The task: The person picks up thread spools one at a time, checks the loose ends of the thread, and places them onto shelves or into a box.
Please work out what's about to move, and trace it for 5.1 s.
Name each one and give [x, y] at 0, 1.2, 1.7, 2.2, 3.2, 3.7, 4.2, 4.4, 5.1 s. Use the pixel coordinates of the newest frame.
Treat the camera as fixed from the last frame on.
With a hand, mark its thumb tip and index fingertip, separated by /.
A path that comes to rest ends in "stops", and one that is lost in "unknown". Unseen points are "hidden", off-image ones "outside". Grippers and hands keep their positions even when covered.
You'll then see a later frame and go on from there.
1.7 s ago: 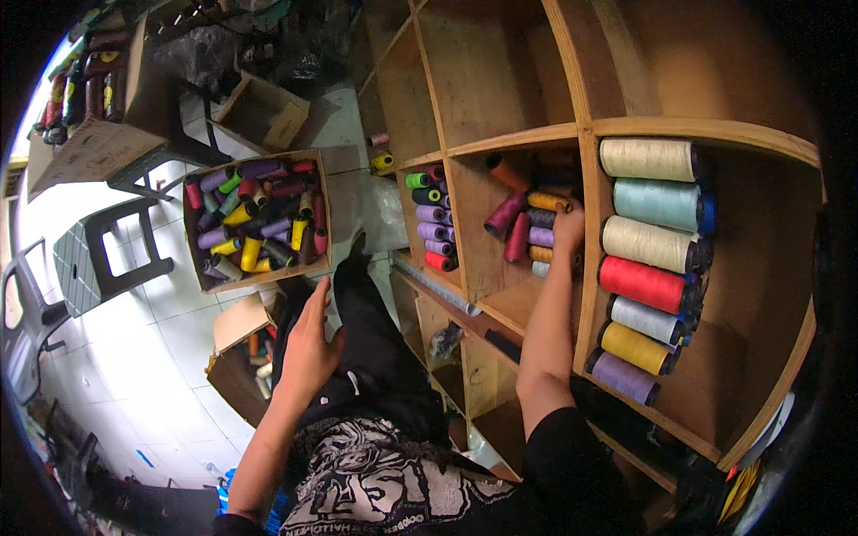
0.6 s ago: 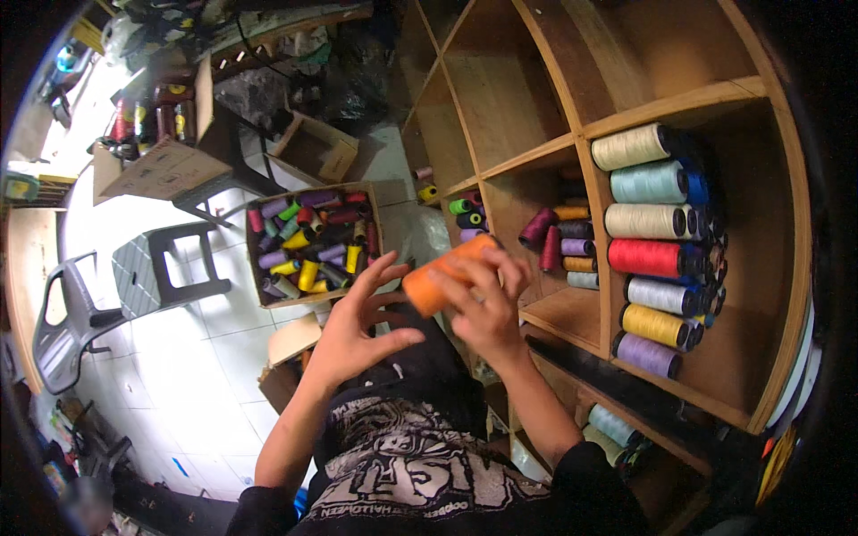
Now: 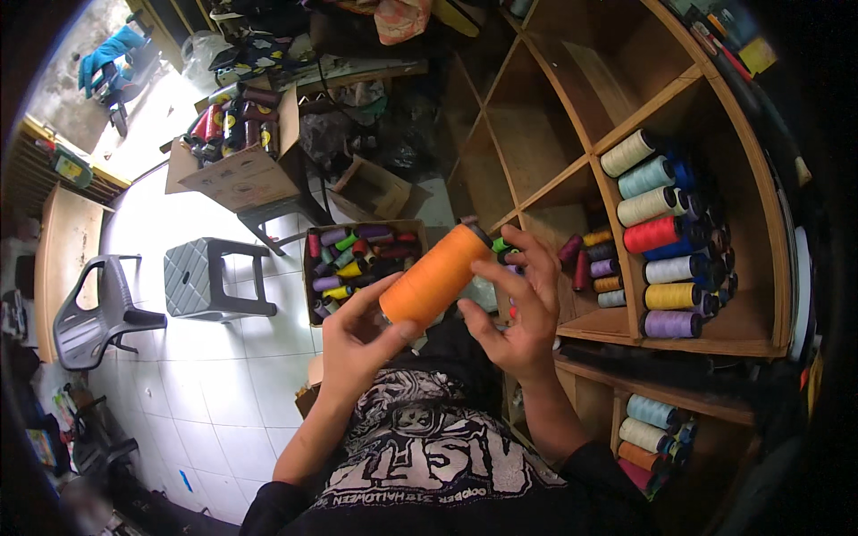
orange thread spool: [434, 277] [427, 291] [452, 302] [420, 279] [400, 273] [397, 273] [435, 290] [461, 301] [596, 227]
left hand: [405, 323]/[402, 282] [392, 335]/[412, 300] [406, 347]/[441, 309] [408, 336]/[396, 283] [419, 329]/[372, 295] [423, 326]/[368, 297] [416, 333]/[415, 288] [439, 327]/[428, 281] [437, 333]/[422, 302]
right hand: [472, 302]/[485, 259] [472, 281]/[469, 276] [495, 266]/[458, 246] [442, 292]/[451, 269] [425, 310]/[437, 288] [433, 286]/[437, 271] [518, 258]/[506, 224] [506, 295]/[494, 265] [605, 229]/[618, 224]

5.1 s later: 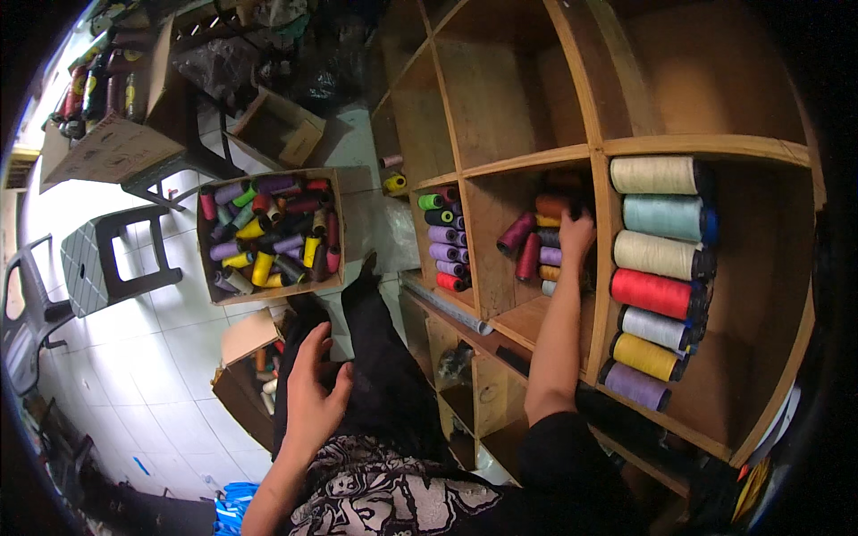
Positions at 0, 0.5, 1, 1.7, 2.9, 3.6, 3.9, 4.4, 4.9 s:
magenta thread spool: [516, 232] [516, 232] [515, 226] [408, 512] [293, 470] [290, 448] [289, 431] [239, 390] [328, 444]
left hand: [348, 368]/[327, 325] [357, 350]/[338, 307] [343, 346]/[322, 305] [304, 426]/[369, 318] [222, 396]/[234, 351] [229, 389]/[242, 346] [245, 390]/[255, 361] [209, 396]/[203, 356] [252, 444]/[272, 396]
right hand: [565, 207]/[579, 204] [561, 199]/[575, 195] [503, 220]/[520, 235] [477, 427]/[383, 421] [374, 438]/[398, 423] [367, 428]/[384, 418] [350, 402]/[359, 400] [351, 449]/[355, 442] [343, 379]/[340, 358]

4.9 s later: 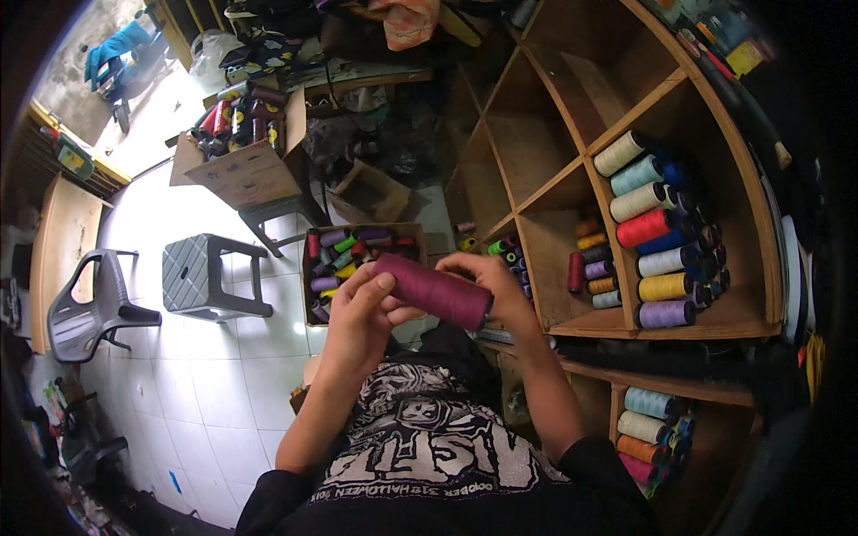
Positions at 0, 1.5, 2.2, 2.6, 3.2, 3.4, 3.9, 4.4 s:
magenta thread spool: [432, 291] [414, 244] [550, 243] [585, 213] [579, 207] stops
red thread spool: [575, 272] [575, 272] [575, 272] [575, 272] [575, 272] [574, 265] [512, 254] [451, 293]
left hand: [385, 276]/[400, 263] [379, 262]/[388, 247] [511, 306]/[488, 249] [461, 332]/[439, 288] [462, 321]/[439, 281] [462, 318]/[441, 276] [448, 289]/[446, 273] [420, 284]/[431, 252]
right hand: [441, 276]/[439, 269] [440, 259]/[442, 256] [546, 255]/[563, 245] [582, 215]/[596, 219] [587, 223]/[594, 232] [567, 274]/[578, 280] [526, 271]/[514, 274] [485, 293]/[476, 273]

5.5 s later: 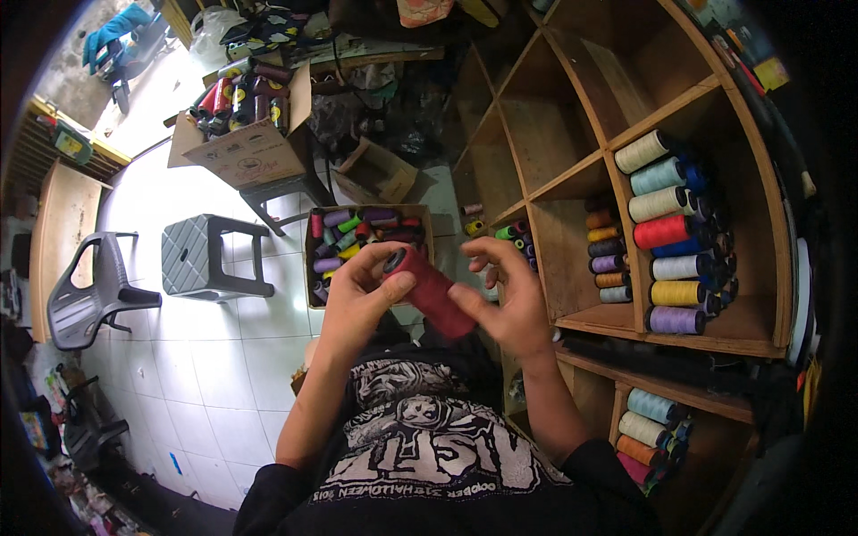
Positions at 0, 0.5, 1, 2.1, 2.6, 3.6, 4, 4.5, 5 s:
red thread spool: [430, 292] [432, 292] [416, 284] [467, 274] [559, 240] hidden hidden hidden hidden
left hand: [410, 272]/[407, 247] [412, 271]/[402, 253] [400, 274]/[382, 253] [462, 291]/[450, 248] [498, 318]/[486, 243] [432, 315]/[427, 300] [420, 293]/[396, 276] [428, 292]/[400, 280] [430, 296]/[404, 286]
right hand: [455, 292]/[469, 252] [448, 291]/[458, 281] [473, 359]/[482, 349] [489, 296]/[469, 285] [547, 247]/[552, 254] [532, 238]/[533, 243] [422, 282]/[421, 267] [434, 290]/[416, 272] [437, 289]/[426, 273]

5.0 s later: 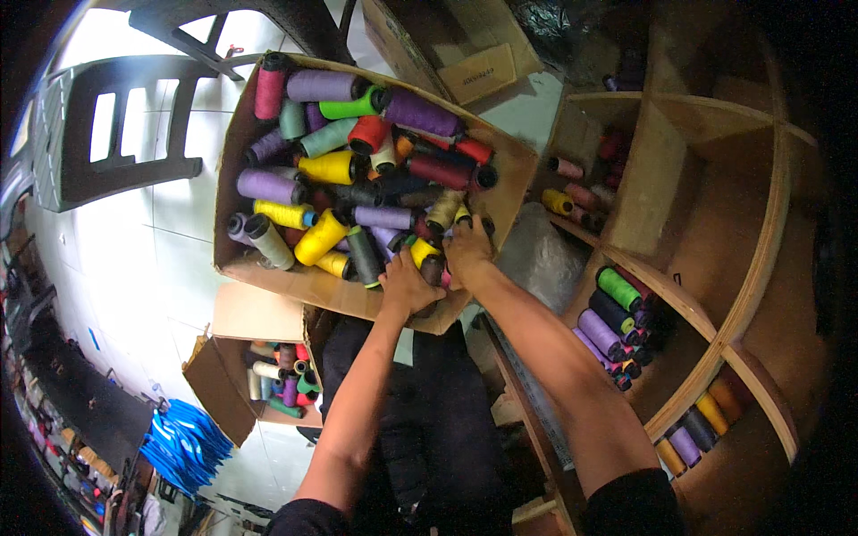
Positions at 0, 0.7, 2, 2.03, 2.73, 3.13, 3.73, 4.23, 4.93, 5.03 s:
dark red thread spool: [459, 247] [430, 271] [632, 454] [635, 457] hidden hidden hidden hidden hidden hidden
pink thread spool: [448, 277] [417, 275] [647, 459] [650, 462] [644, 499] stops
yellow thread spool: [422, 252] [391, 255] [697, 404] [698, 406] [710, 473] stops
brown thread spool: [432, 271] [391, 294] hidden hidden [682, 474] stops
left hand: [443, 293]/[407, 249] [408, 295]/[391, 260] [667, 411]/[700, 391] [667, 413]/[702, 394] unknown
right hand: [459, 288]/[453, 245] [414, 307]/[430, 237] [651, 449]/[656, 464] [654, 452]/[658, 465] unknown

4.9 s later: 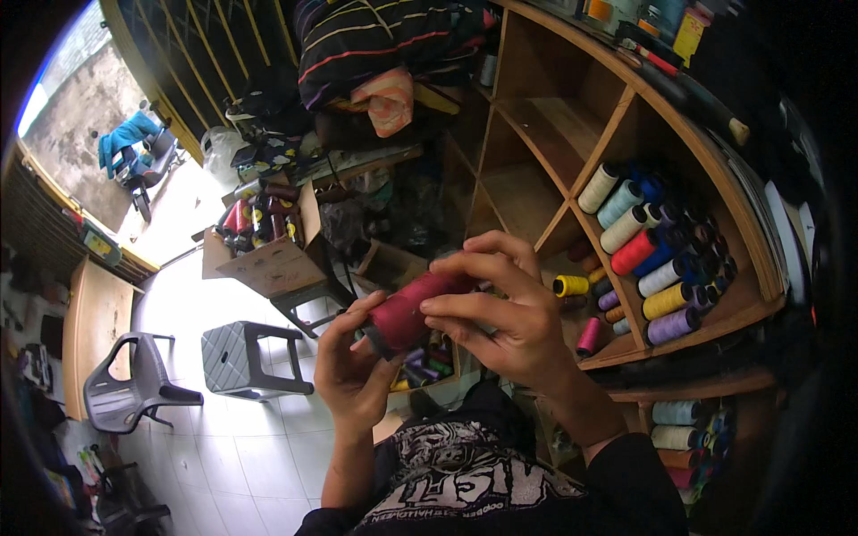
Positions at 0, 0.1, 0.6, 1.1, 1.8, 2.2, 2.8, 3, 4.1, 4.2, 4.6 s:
dark red thread spool: [416, 308] [414, 309] [409, 319] [406, 301] [405, 300] [371, 281] [388, 299] [388, 289] [387, 288] [384, 283] [385, 273]
left hand: [404, 352]/[362, 309] [402, 356]/[363, 314] [399, 355]/[367, 311] [383, 349]/[345, 302] [393, 347]/[349, 302] [365, 332]/[325, 299] [391, 337]/[348, 299] [388, 335]/[346, 301] [383, 335]/[338, 302] [376, 333]/[338, 301] [346, 322]/[359, 289]
right hand: [438, 328]/[432, 305] [434, 328]/[433, 309] [423, 326]/[428, 307] [519, 233]/[518, 240] [442, 303]/[443, 281] [458, 295]/[469, 283] [409, 309]/[410, 291] [416, 284]/[431, 275] [422, 300]/[436, 289] [436, 312]/[446, 295] [410, 302]/[413, 281]

